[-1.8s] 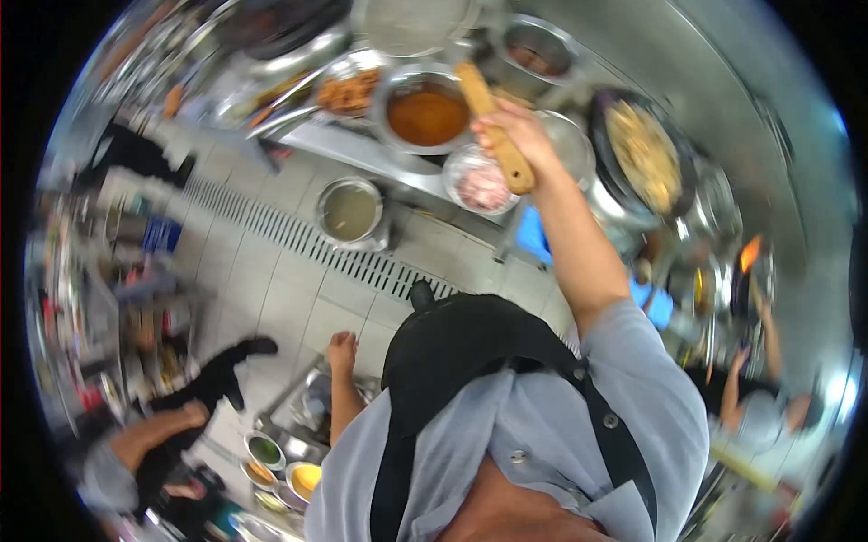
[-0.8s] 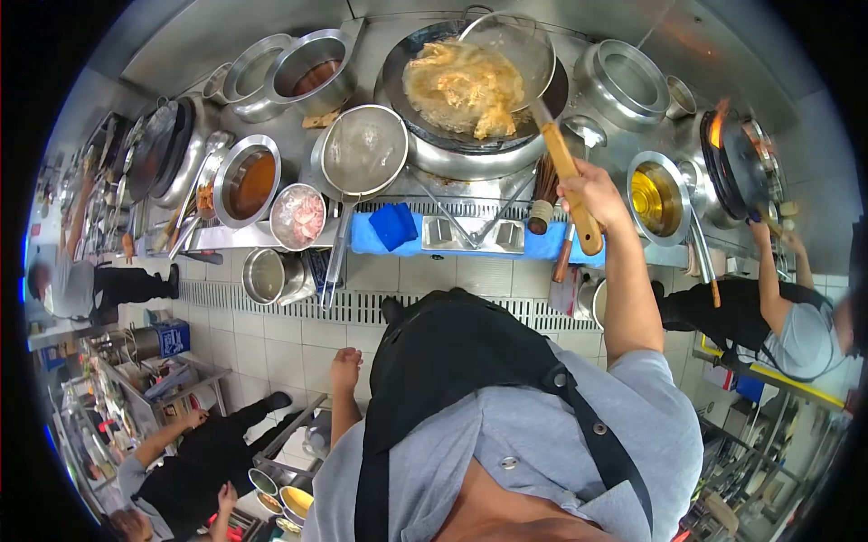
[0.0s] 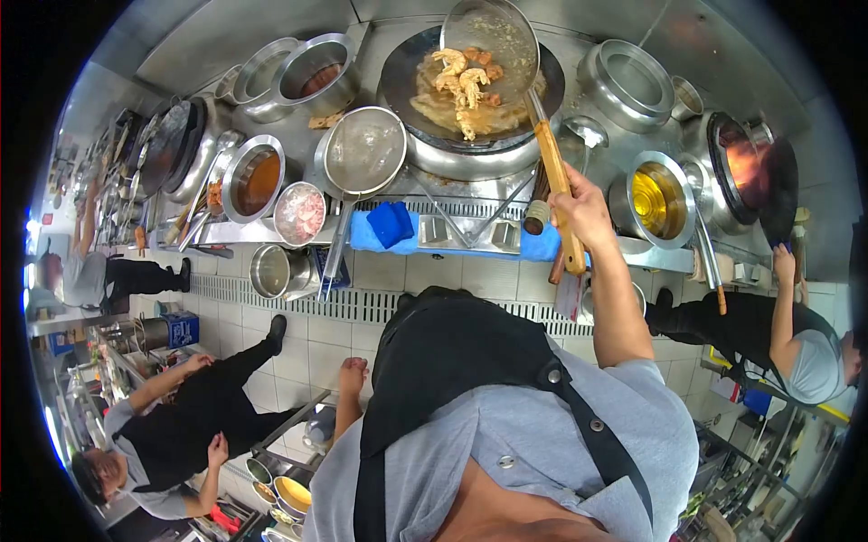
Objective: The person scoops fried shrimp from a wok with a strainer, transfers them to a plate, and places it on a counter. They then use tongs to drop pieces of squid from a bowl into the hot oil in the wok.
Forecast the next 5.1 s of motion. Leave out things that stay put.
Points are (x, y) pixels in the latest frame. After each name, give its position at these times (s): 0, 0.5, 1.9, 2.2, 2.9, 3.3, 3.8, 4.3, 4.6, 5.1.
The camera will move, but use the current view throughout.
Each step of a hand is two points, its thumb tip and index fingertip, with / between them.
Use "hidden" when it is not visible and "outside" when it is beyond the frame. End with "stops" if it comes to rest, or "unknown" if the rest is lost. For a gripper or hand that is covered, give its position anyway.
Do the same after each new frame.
wooden-handled mesh strainer: (491, 51) (518, 59) (520, 62) (479, 70) (531, 62) (530, 52) (507, 41) (186, 129) (169, 168) (167, 170)
small browned fried chunks: hidden hidden hidden hidden (491, 55) (480, 53) (476, 48) (226, 107) (213, 148) (216, 188)
left hand: (364, 360)/(362, 360) (359, 347)/(357, 346) (363, 365)/(361, 365) (363, 361)/(361, 361) (447, 161)/(450, 142) (494, 88)/(502, 74) (377, 209)/(366, 188) (244, 322)/(242, 324) (236, 346)/(237, 351) (230, 334)/(230, 334)
right hand: (555, 197)/(550, 163) (574, 196)/(573, 166) (586, 182)/(577, 157) (561, 173)/(549, 161) (574, 222)/(576, 186) (572, 239)/(577, 201) (550, 199)/(546, 171) (264, 165)/(265, 151) (224, 198)/(224, 184) (215, 204)/(217, 189)

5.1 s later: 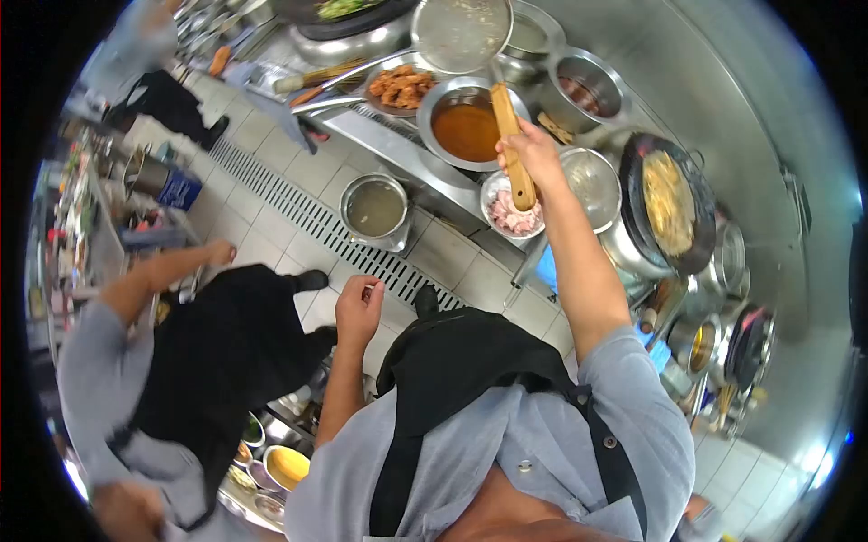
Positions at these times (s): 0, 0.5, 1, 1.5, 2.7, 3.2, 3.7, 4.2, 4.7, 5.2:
wooden-handled mesh strainer: (464, 33) (700, 114) (704, 148) (755, 234) (741, 265) (737, 252) (726, 265) (726, 262) (737, 256) (737, 226)
long steel ladle: (734, 331) (734, 331) (734, 331) (734, 331) (734, 331) (734, 331) (734, 331) (690, 329) (728, 318) (732, 269)
batch of fried shrimp: (666, 201) (666, 201) (666, 201) (666, 201) (666, 201) (666, 201) (671, 206) (674, 202) (688, 190) (687, 185)
left hand: (381, 285)/(377, 283) (494, 281)/(492, 273) (568, 326)/(568, 315) (561, 325)/(564, 312) (593, 357)/(596, 346) (606, 367)/(609, 355) (658, 356)/(652, 343) (703, 311)/(700, 310) (688, 317)/(688, 309) (680, 289)/(681, 276)
right hand: (506, 140)/(504, 121) (686, 211)/(684, 192) (702, 179)/(706, 166) (740, 315)/(747, 299) (709, 357)/(715, 337) (712, 323)/(711, 309) (711, 329)/(702, 321) (656, 350)/(662, 347) (686, 358)/(687, 355) (703, 327)/(712, 313)

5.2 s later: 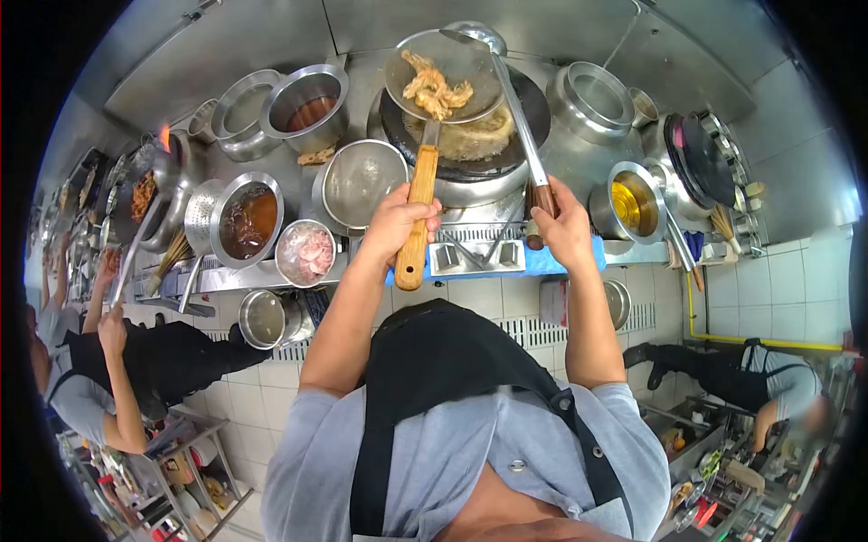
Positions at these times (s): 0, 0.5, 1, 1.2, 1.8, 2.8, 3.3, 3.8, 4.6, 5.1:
wooden-handled mesh strainer: (445, 77) (428, 74) (458, 46) (459, 69) (432, 72) (434, 66) (439, 59) (428, 38) (272, 77) (328, 135)
long steel ladle: (515, 115) (495, 131) (504, 128) (473, 143) (471, 135) (509, 137) (511, 119) (517, 110) (421, 142) (566, 354)
batch of fried shrimp: (434, 87) (436, 82) (456, 52) (460, 84) (448, 75) (481, 73) (469, 66) (458, 37) (400, 69) (598, 243)
left hand: (435, 209)/(434, 192) (411, 216)/(414, 193) (417, 193)/(421, 163) (413, 192)/(418, 172) (391, 204)/(392, 183) (396, 196)/(406, 177) (397, 201)/(408, 178) (390, 192)/(398, 160) (284, 196)/(284, 182) (287, 189)/(302, 181)
right hand: (538, 208)/(545, 180) (505, 217)/(518, 188) (511, 197)/(507, 180) (495, 196)/(479, 187) (498, 183)/(480, 175) (497, 222)/(506, 193) (526, 202)/(538, 156) (523, 186)/(540, 148) (446, 205)/(440, 202) (534, 437)/(542, 385)

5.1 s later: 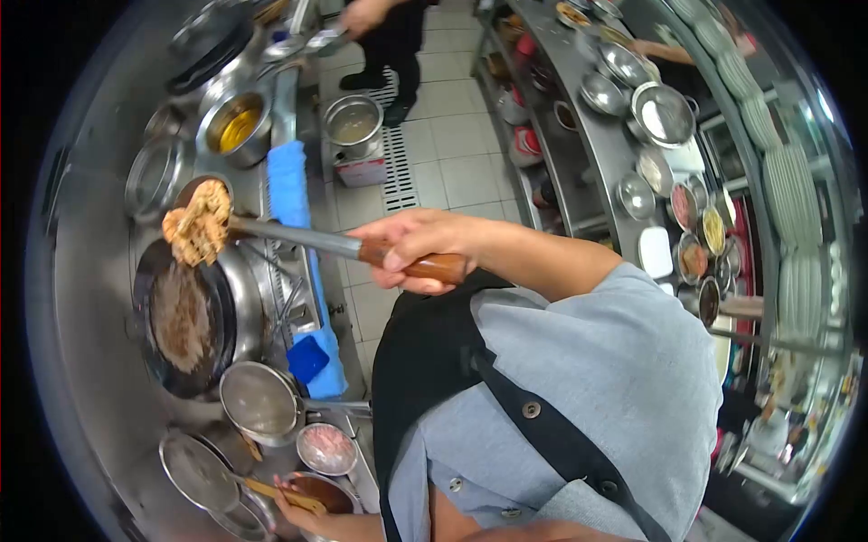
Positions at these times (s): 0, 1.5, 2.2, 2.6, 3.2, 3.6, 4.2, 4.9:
long steel ladle: (298, 237) (707, 167) (686, 162) (701, 152) (705, 158) (696, 148) (424, 154) (251, 191)
batch of fried shrimp: (199, 222) (688, 122) (657, 123) (654, 123) (654, 123) (654, 123) (654, 123) hidden
empty steel bowl: (636, 196) (636, 196) (636, 196) (636, 196) (650, 176) (647, 88) (606, 121) hidden
left hand: (267, 481)/(260, 468) (645, 88)/(639, 81) (635, 95)/(628, 89) (628, 171)/(618, 166) (615, 177)/(610, 177) (608, 98)/(605, 103) (428, 259)/(423, 260) (350, 466)/(355, 466)
right hand: (394, 265)/(347, 250) (711, 206)/(700, 192) (677, 211)/(685, 195) (697, 203)/(695, 188) (707, 213)/(696, 192) (700, 210)/(690, 189) (526, 186)/(482, 161) (314, 189)/(285, 179)

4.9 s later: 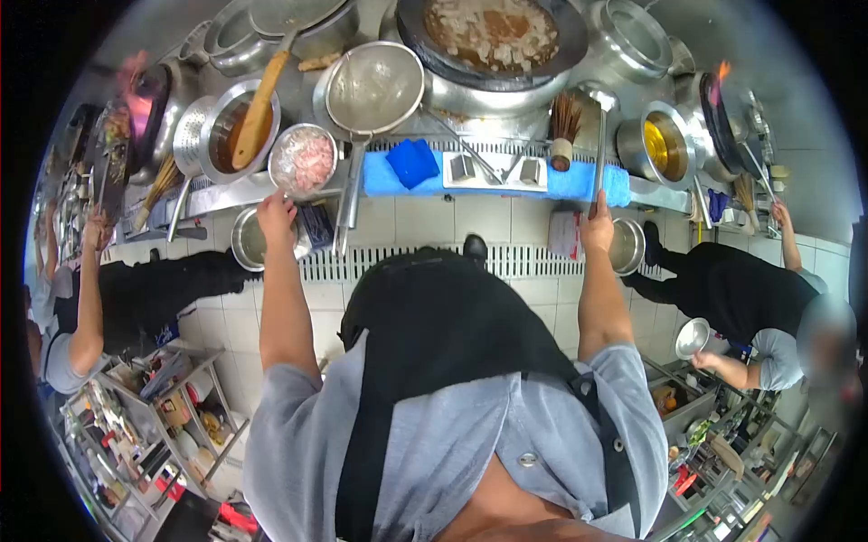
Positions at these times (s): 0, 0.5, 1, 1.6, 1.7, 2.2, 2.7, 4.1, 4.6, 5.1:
steel bowl of raw squid: (302, 159) (313, 152) (332, 135) (392, 99) (399, 96) (392, 83) (387, 80) (393, 75) (388, 56) (394, 60)
metal tongs: (477, 157) (477, 157) (506, 167) (498, 155) (477, 144) (534, 45) (551, 11) (523, 25) (529, 51) (563, 31)
left hand: (280, 187)/(279, 191) (301, 184)/(300, 182) (317, 170)/(313, 171) (370, 136)/(358, 143) (374, 134)/(361, 141) (381, 114)/(372, 121) (380, 113)/(373, 120) (389, 107)/(381, 116) (387, 89)/(380, 97) (390, 93)/(383, 102)
right hand: (586, 219)/(603, 193) (531, 180)/(527, 182) (541, 191)/(535, 189) (533, 227)/(553, 187) (515, 206)/(529, 169) (583, 88)/(583, 65) (586, 39)/(589, 21) (564, 56)/(566, 32) (593, 95)/(585, 66) (598, 73)/(603, 51)

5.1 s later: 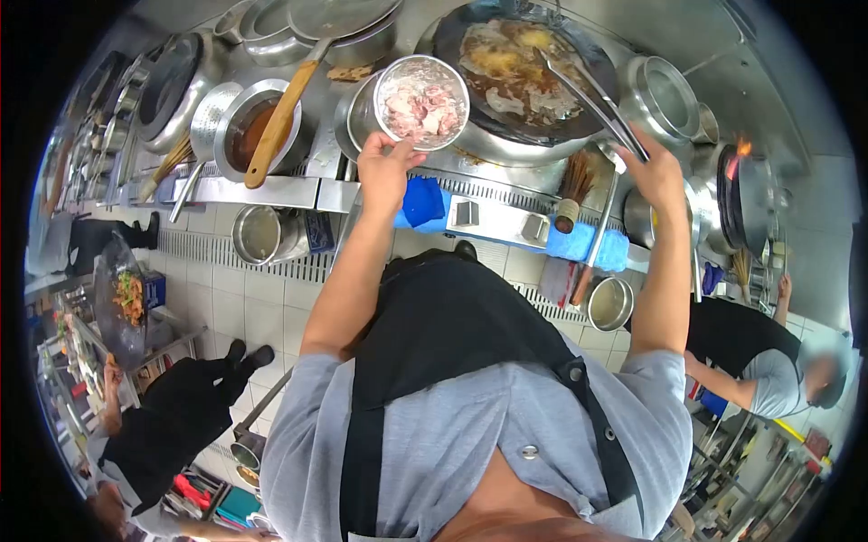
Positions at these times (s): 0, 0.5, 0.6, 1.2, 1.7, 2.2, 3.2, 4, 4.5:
steel bowl of raw squid: (420, 103) (435, 94) (433, 97) (426, 94) (463, 58) (466, 60) (493, 76) (474, 75) (444, 73)
metal tongs: (597, 100) (539, 146) (558, 133) (570, 64) (577, 148) (602, 137) (576, 148) (595, 146) (584, 140)
left hand: (410, 137)/(402, 145) (421, 128)/(413, 133) (423, 129)/(414, 133) (416, 127)/(406, 136) (440, 89)/(429, 95) (445, 94)/(434, 101) (465, 106)/(453, 114) (450, 105)/(440, 110) (425, 106)/(418, 110)
right hand: (621, 154)/(631, 130) (582, 203)/(586, 174) (599, 196)/(604, 170) (593, 106)/(604, 86) (617, 197)/(616, 166) (623, 199)/(634, 168) (606, 201)/(616, 171) (617, 205)/(628, 179) (608, 199)/(615, 175)

